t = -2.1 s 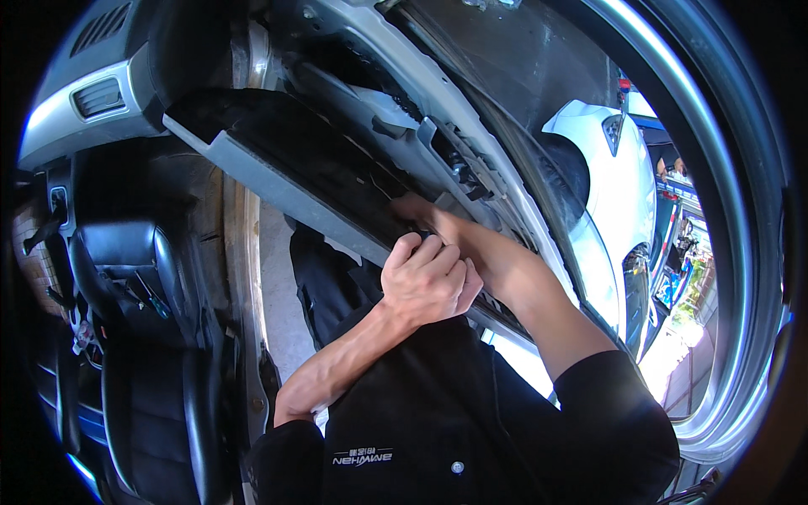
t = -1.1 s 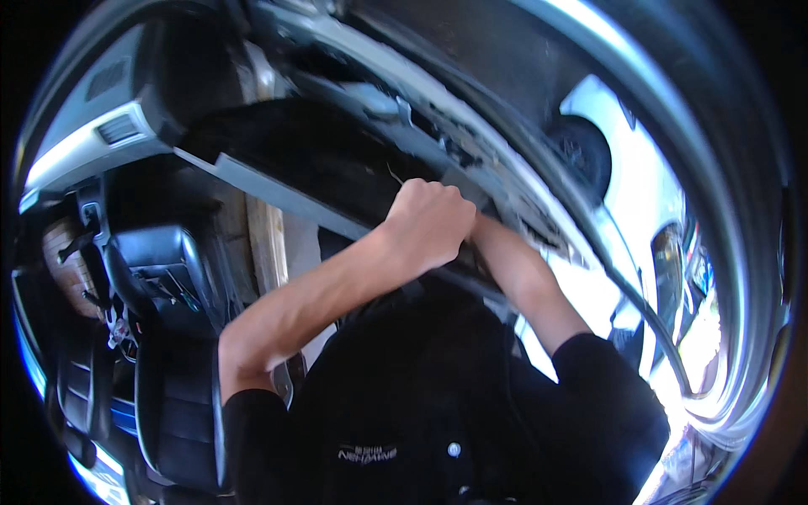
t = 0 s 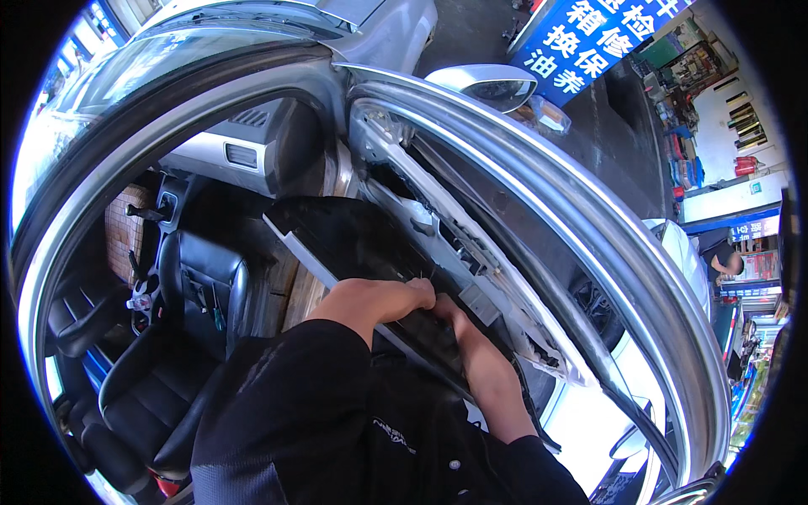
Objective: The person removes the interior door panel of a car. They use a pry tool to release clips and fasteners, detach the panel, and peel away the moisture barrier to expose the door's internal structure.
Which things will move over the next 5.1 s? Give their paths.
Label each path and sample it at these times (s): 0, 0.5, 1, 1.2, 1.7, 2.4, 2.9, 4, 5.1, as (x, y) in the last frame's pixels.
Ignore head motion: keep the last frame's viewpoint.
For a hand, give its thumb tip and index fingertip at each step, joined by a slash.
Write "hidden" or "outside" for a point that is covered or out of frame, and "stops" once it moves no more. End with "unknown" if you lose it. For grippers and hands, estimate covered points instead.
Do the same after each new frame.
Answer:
black and grey interior door panel: (379, 259) (380, 263) (379, 266) (383, 280) (397, 338) (423, 350) (457, 412) (377, 471) (323, 448)
blue-handled forked pry tool: (431, 278) (432, 278) (430, 282) (436, 289) (440, 312) (458, 389) (480, 439) (382, 486) (323, 469)
left hand: (427, 303)/(421, 293) (419, 307)/(416, 299) (424, 305)/(420, 299) (428, 320)/(423, 305) (419, 336)/(408, 322) (465, 373)/(431, 361) (453, 445)/(450, 428) (381, 492)/(370, 487) (302, 475)/(291, 478)
right hand: (422, 306)/(424, 307) (419, 302)/(424, 305) (425, 294)/(430, 298) (428, 295)/(434, 302) (428, 323)/(441, 324) (448, 395)/(461, 399) (473, 450)/(485, 442) (389, 491)/(393, 480) (326, 469)/(331, 464)

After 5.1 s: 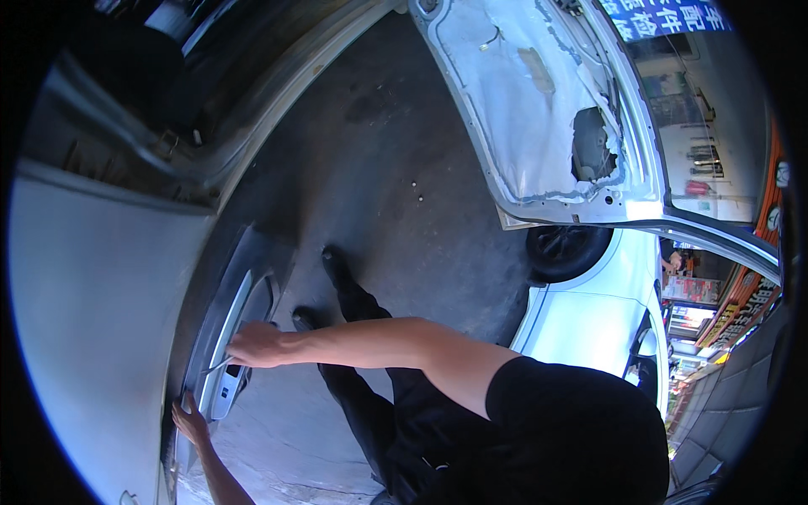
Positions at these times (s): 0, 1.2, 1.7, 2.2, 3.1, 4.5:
blue-handled forked pry tool: (227, 362) (621, 174) (597, 224) (616, 233) (624, 211) hidden
white plastic moisture barrier: (530, 101) (530, 101) (512, 127) (534, 131) (554, 125) (524, 125)
left hand: (189, 394)/(172, 400) (507, 99)/(503, 103) (526, 90)/(519, 94) (520, 83)/(524, 89) (512, 76)/(517, 83) (517, 77)/(520, 83)
right hand: (233, 363)/(243, 354) (603, 151)/(612, 154) (581, 202)/(587, 207) (602, 209)/(608, 221) (606, 183)/(611, 186) (564, 166)/(566, 165)

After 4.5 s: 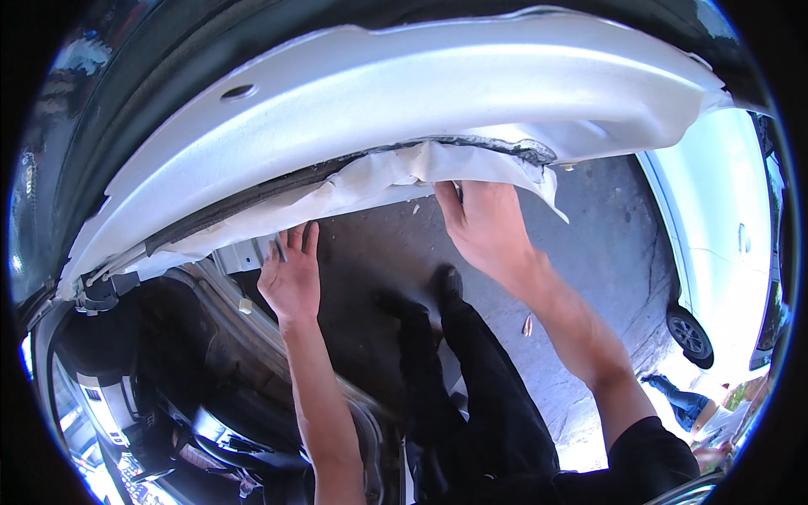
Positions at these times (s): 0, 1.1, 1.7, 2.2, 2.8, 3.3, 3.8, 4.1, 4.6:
blue-handled forked pry tool: hidden (434, 279) (444, 130) (499, 79) (508, 96) (537, 104) (603, 117) hidden hidden
white plastic moisture barrier: (347, 192) (321, 188) (321, 188) (321, 188) (321, 188) (198, 263) (180, 262) (182, 251) (201, 255)
left hand: (265, 249)/(272, 218) (266, 251)/(278, 238) (282, 225)/(289, 207) (312, 209)/(332, 214) (323, 206)/(343, 221) (151, 278)/(141, 267) (177, 304)/(169, 301) (169, 294)/(146, 277) (153, 304)/(156, 297)
right hand: (442, 180)/(439, 165) (419, 272)/(379, 240) (444, 106)/(433, 97) (497, 63)/(481, 59) (500, 73)/(488, 71) (527, 85)/(517, 85) (583, 99)/(575, 100) (605, 113)/(597, 114) (604, 119)/(597, 119)

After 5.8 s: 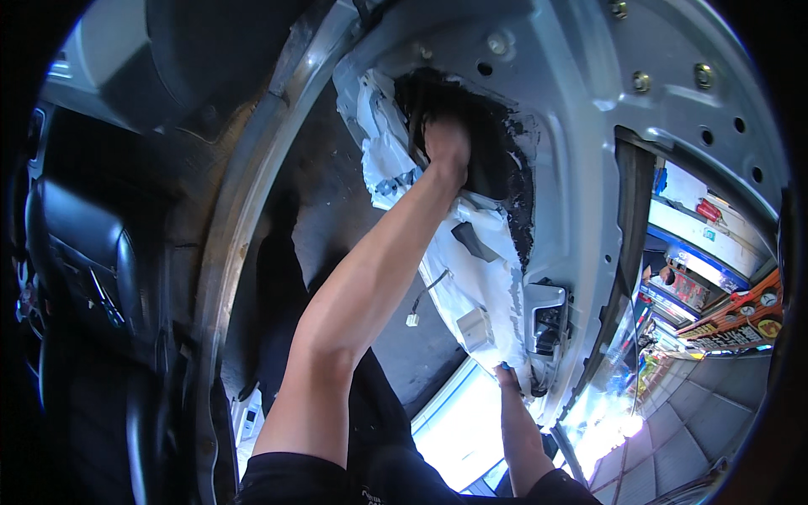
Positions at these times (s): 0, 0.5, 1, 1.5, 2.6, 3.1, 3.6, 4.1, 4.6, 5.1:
blue-handled forked pry tool: (504, 367) (508, 370) (499, 344) (489, 327) (463, 347) (467, 345) (475, 347) (476, 338) (450, 347) (453, 341)
left hand: (454, 119)/(456, 115) (451, 102)/(459, 99) (440, 114)/(447, 106) (392, 298)/(397, 294) (345, 267)/(342, 265) (370, 135)/(359, 107) (364, 146)/(358, 138) (413, 252)/(412, 251) (428, 258)/(418, 251) (426, 250)/(416, 243)
right hand: (509, 357)/(506, 354) (512, 363)/(509, 360) (505, 336)/(505, 336) (497, 318)/(499, 322) (453, 347)/(463, 342) (466, 336)/(467, 334) (475, 338)/(476, 338) (472, 327)/(478, 329) (458, 335)/(461, 335) (463, 326)/(466, 330)

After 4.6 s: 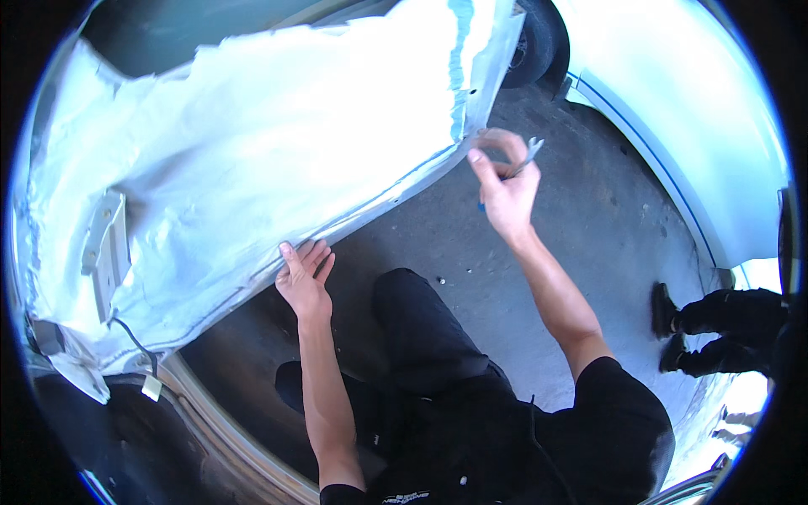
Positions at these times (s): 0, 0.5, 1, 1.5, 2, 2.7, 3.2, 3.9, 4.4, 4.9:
blue-handled forked pry tool: (515, 170) (502, 163) (487, 156) (495, 163) (507, 213) (427, 222) (398, 243) (382, 245) (384, 244) (378, 242)
white plastic moisture barrier: (265, 170) (265, 170) (265, 170) (265, 170) (265, 170) (265, 170) (228, 177) (227, 183) (230, 179) (223, 178)
left hand: (280, 242)/(311, 243) (276, 244)/(306, 244) (280, 242)/(299, 243) (283, 239)/(301, 240) (275, 239)/(304, 241) (323, 249)/(306, 242) (308, 248)/(305, 249) (304, 251)/(302, 251) (305, 249)/(298, 253) (311, 236)/(298, 248)
right hand: (472, 151)/(479, 142) (448, 141)/(466, 131) (452, 132)/(463, 130) (459, 132)/(466, 128) (508, 160)/(481, 159) (392, 191)/(403, 210) (364, 211)/(359, 233) (355, 218)/(354, 234) (354, 218)/(351, 238) (352, 215)/(349, 230)

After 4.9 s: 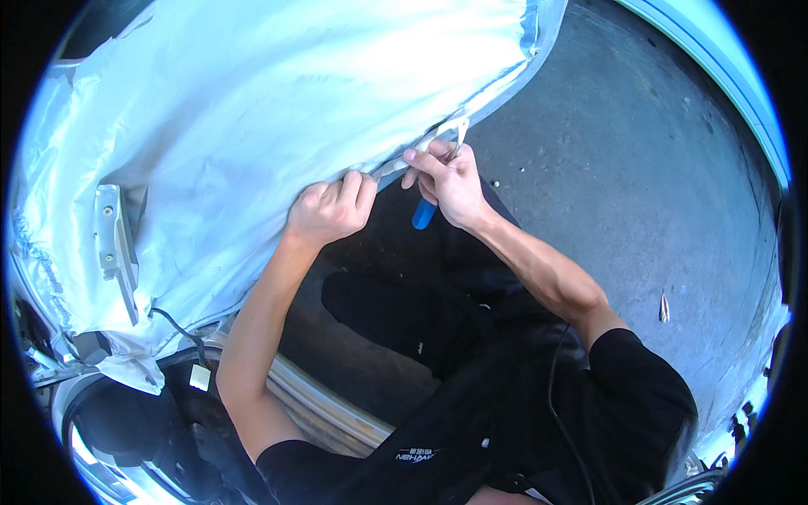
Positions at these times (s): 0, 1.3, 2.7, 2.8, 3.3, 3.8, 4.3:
blue-handled forked pry tool: (441, 179) (506, 157) (529, 123) (536, 123) (561, 96) (500, 129) (538, 100)
white plastic moisture barrier: (252, 133) (260, 131) (303, 115) (303, 115) (303, 115) (289, 121) (292, 115)
small white plastic scrap: (410, 154) (467, 185) (483, 161) (474, 164) (544, 152) hidden hidden
left hand: (363, 179)/(350, 194) (368, 195)/(332, 193) (484, 169)/(476, 142) (472, 154)/(469, 150) (498, 181)/(493, 157) (424, 139)/(409, 121) (440, 136)/(436, 135)
right hand: (408, 151)/(406, 168) (488, 173)/(508, 179) (496, 167)/(515, 163) (508, 158)/(539, 152) (515, 98)/(521, 112) (470, 136)/(475, 117) (489, 107)/(491, 94)

